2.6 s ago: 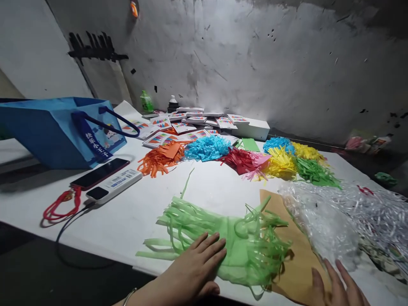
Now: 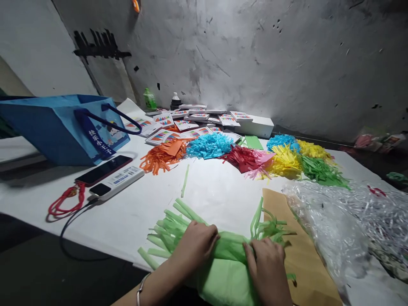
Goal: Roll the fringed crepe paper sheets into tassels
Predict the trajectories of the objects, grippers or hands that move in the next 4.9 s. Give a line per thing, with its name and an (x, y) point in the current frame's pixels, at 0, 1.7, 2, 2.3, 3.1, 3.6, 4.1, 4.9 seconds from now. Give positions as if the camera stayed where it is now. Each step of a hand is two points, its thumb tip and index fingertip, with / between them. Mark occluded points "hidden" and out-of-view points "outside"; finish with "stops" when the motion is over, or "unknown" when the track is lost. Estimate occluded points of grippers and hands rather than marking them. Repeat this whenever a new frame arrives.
green fringed crepe paper sheet: (229, 248) (339, 226) (360, 235) (355, 302) (252, 296) (247, 262) (245, 240) (264, 243)
green fringed crepe paper sheet: (226, 279) (216, 205) (219, 204) (224, 202) stops
left hand: (216, 234)/(213, 242) (207, 211)/(206, 210) unknown
right hand: (246, 243)/(248, 257) (376, 232)/(367, 223) outside/(389, 223) outside outside/(260, 299) (266, 265)/(256, 262) (269, 244)/(258, 237) (298, 276)/(277, 253)

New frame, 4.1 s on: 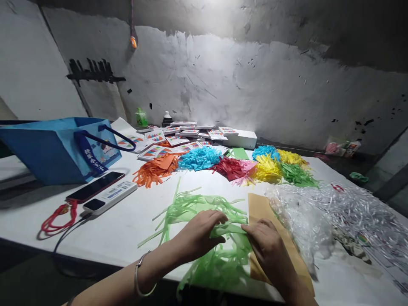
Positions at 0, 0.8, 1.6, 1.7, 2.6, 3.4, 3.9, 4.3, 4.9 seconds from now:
green fringed crepe paper sheet: (229, 234) (244, 234) (235, 261) (236, 261) (234, 262) (235, 263) (235, 265) (232, 265) (231, 262)
left hand: (219, 238)/(225, 227) (199, 213)/(210, 209) (220, 260)/(223, 268) (218, 261)/(223, 268) (213, 248)/(219, 253) (217, 248)/(223, 254) (216, 254)/(227, 252) (214, 261)/(221, 256) (216, 251)/(220, 260)
right hand: (248, 233)/(239, 229) (270, 255)/(255, 241) (282, 268)/(281, 259) (293, 268)/(292, 253) (251, 259)/(245, 251) (253, 266)/(245, 255) (250, 270)/(234, 252) (249, 269)/(244, 261) (252, 259)/(241, 263)

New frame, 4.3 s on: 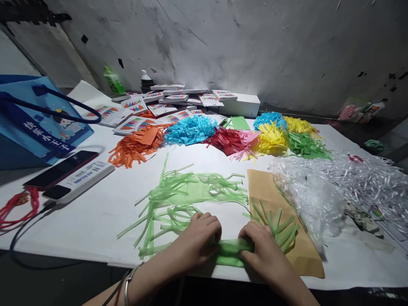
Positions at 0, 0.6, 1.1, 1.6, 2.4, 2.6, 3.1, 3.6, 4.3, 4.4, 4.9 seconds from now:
green fringed crepe paper sheet: (229, 250) (228, 251) (227, 249) (229, 267) (230, 265) (228, 270) (229, 273) (228, 274) (227, 270) (222, 271) outside
left hand: (208, 246)/(216, 243) (210, 239)/(214, 248) (207, 250)/(213, 253) (215, 279)/(213, 272) (208, 255)/(213, 265) (214, 271)/(218, 275) (213, 268)/(213, 278) (206, 267)/(210, 277) (210, 265)/(212, 271) (210, 265)/(213, 271) outside
right hand: (249, 252)/(243, 246) (253, 248)/(239, 252) (251, 243)/(240, 244) (250, 276)/(245, 269) (255, 268)/(245, 262) (247, 279)/(239, 272) (248, 278)/(243, 280) (249, 276)/(245, 279) (235, 278)/(233, 266) (239, 284)/(227, 266) outside

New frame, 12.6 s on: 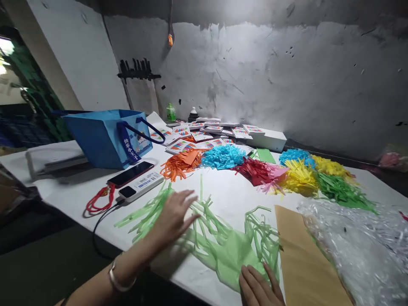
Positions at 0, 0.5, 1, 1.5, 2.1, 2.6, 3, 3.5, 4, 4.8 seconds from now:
green fringed crepe paper sheet: (235, 255) (237, 269) (237, 267) (233, 276) (228, 273) (231, 265) (227, 261) (231, 275) outside (248, 263)
left hand: (201, 219)/(203, 203) outside/(231, 277) outside/(227, 274) outside/(225, 286) (214, 285)/(221, 290) (216, 248)/(215, 258) (216, 247)/(215, 253) outside/(226, 278) (216, 292)/(228, 292) (231, 266)/(235, 267)
right hand: (250, 288)/(239, 278) (265, 279)/(249, 256) (263, 265)/(253, 263) (254, 269)/(243, 250) outside/(240, 282) (249, 261)/(244, 266) (237, 272)/(235, 260) outside/(236, 274) outside/(249, 305) (277, 282)/(265, 265)

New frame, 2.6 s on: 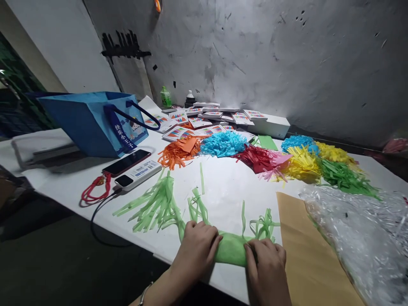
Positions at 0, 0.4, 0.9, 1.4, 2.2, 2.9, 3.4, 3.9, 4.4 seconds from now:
green fringed crepe paper sheet: (232, 249) (228, 247) (231, 259) (239, 301) (247, 249) (247, 244) (239, 240) (237, 238) (242, 247)
left hand: (217, 234)/(217, 244) (218, 233)/(216, 239) (230, 299)/(228, 262) (218, 278)/(230, 278) (232, 250)/(237, 252) (230, 245)/(236, 248) (231, 242)/(236, 249) (226, 237)/(228, 244) (233, 242)/(238, 246)
right hand: (250, 246)/(245, 250) (239, 258)/(236, 246) (234, 292)/(237, 259) (261, 304)/(252, 288) (279, 267)/(267, 251) (265, 274)/(270, 275) (259, 263)/(245, 249) (248, 248)/(246, 241) (255, 251)/(248, 250)

